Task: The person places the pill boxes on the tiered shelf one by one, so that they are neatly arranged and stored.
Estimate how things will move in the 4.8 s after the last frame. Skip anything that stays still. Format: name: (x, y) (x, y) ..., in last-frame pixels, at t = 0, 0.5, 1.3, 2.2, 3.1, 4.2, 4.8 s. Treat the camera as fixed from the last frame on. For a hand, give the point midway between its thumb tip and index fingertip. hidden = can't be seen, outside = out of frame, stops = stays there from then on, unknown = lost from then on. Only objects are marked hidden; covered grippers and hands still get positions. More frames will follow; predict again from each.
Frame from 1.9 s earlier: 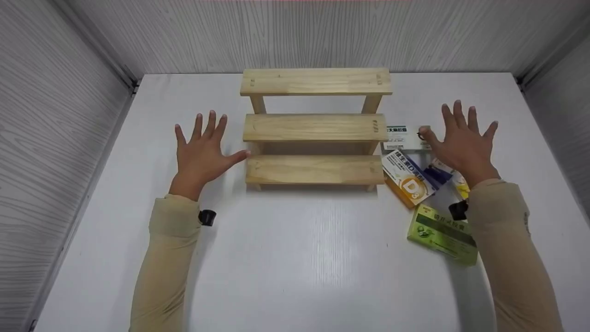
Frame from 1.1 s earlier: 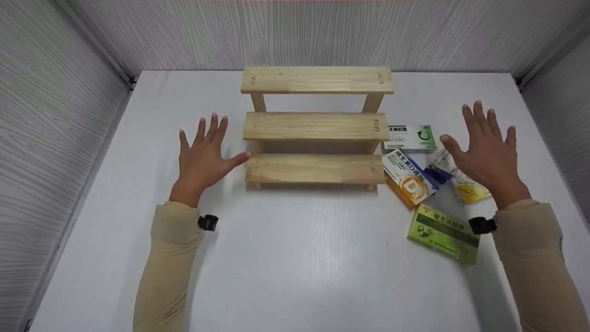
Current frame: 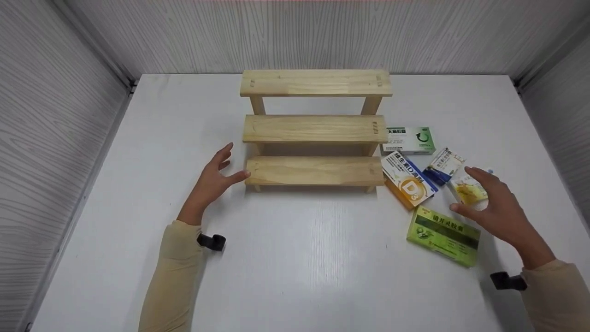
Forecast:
green medicine box: (443, 236) (443, 236) (443, 235) (446, 232) (447, 196) (387, 105) (366, 91)
left hand: (238, 154) (246, 160) (250, 164) stops
right hand: (453, 182) (447, 211) (448, 235) (456, 233) (459, 199) (399, 105) (377, 89)

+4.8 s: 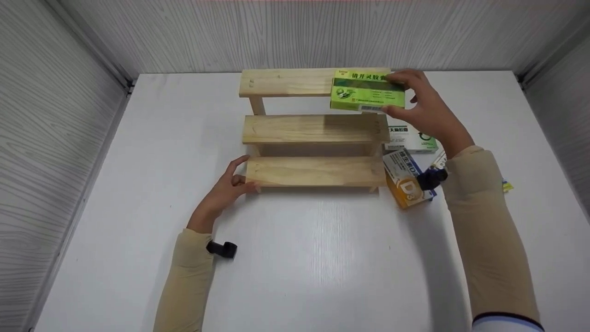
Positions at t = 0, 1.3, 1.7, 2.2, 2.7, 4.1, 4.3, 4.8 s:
green medicine box: (368, 90) (367, 118) (367, 118) (367, 118) (366, 117) (373, 75) stops
right hand: (379, 88) (377, 101) (381, 101) (387, 101) (388, 103) (403, 62) stops

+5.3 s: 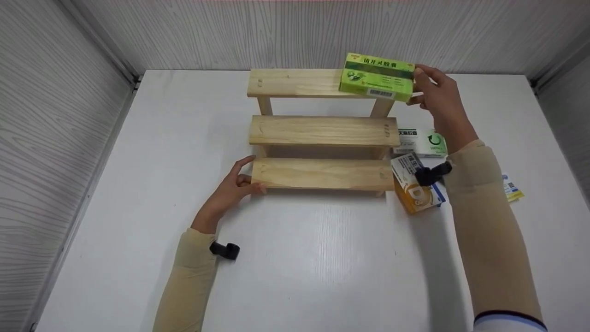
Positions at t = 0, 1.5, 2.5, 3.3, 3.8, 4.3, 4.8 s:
orange and white vitamin D3 box: (417, 183) (417, 183) (417, 183) (417, 183) (417, 182) (426, 178) (449, 162)
right hand: (410, 64) (393, 73) (437, 115) (421, 187) (419, 191) (434, 183) (467, 166)

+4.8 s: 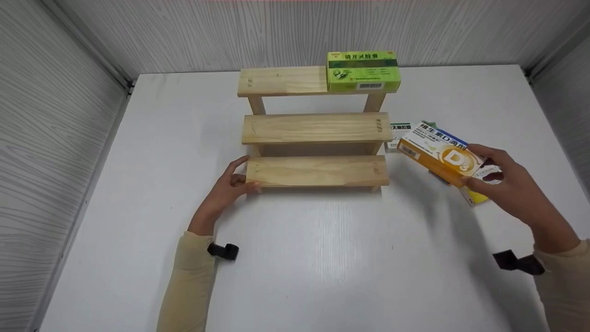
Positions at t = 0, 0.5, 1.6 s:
orange and white vitamin D3 box: (441, 154) (456, 138) (343, 107)
right hand: (460, 158) (476, 143) (369, 110)

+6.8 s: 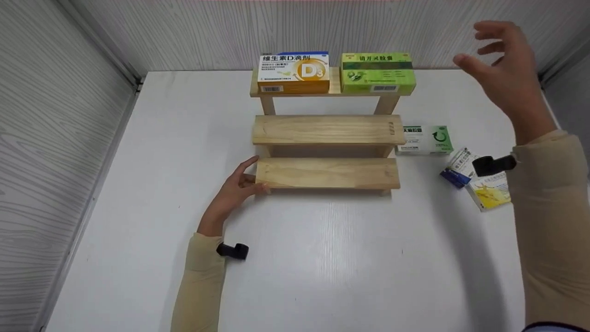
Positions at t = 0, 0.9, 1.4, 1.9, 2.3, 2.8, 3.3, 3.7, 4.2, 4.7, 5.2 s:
yellow and white medicine box: (494, 189) (494, 189) (494, 189) (494, 189) (499, 189) (499, 189) (501, 193) (515, 178) (506, 157) (463, 137) (425, 133)
right hand: (460, 39) (524, 106) (513, 150) (500, 176) (500, 183) (502, 182) (509, 185) (521, 177) (511, 156) (470, 138) (431, 132)

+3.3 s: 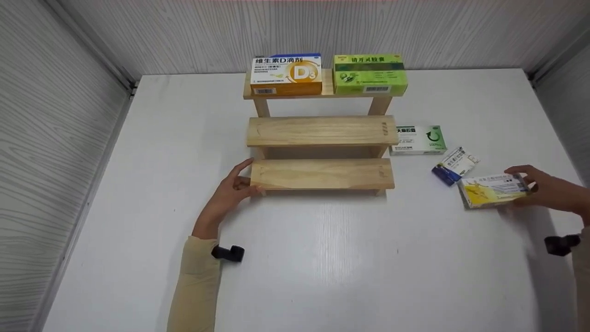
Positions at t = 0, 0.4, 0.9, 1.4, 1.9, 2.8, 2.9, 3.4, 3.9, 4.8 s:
yellow and white medicine box: (494, 191) (508, 176) (498, 155) (455, 137) (418, 133) (373, 133) (372, 132) (366, 128) stops
right hand: (502, 183) (514, 175) (503, 154) (462, 137) (424, 132) (381, 128) (380, 128) (374, 124) (381, 119) (417, 120)

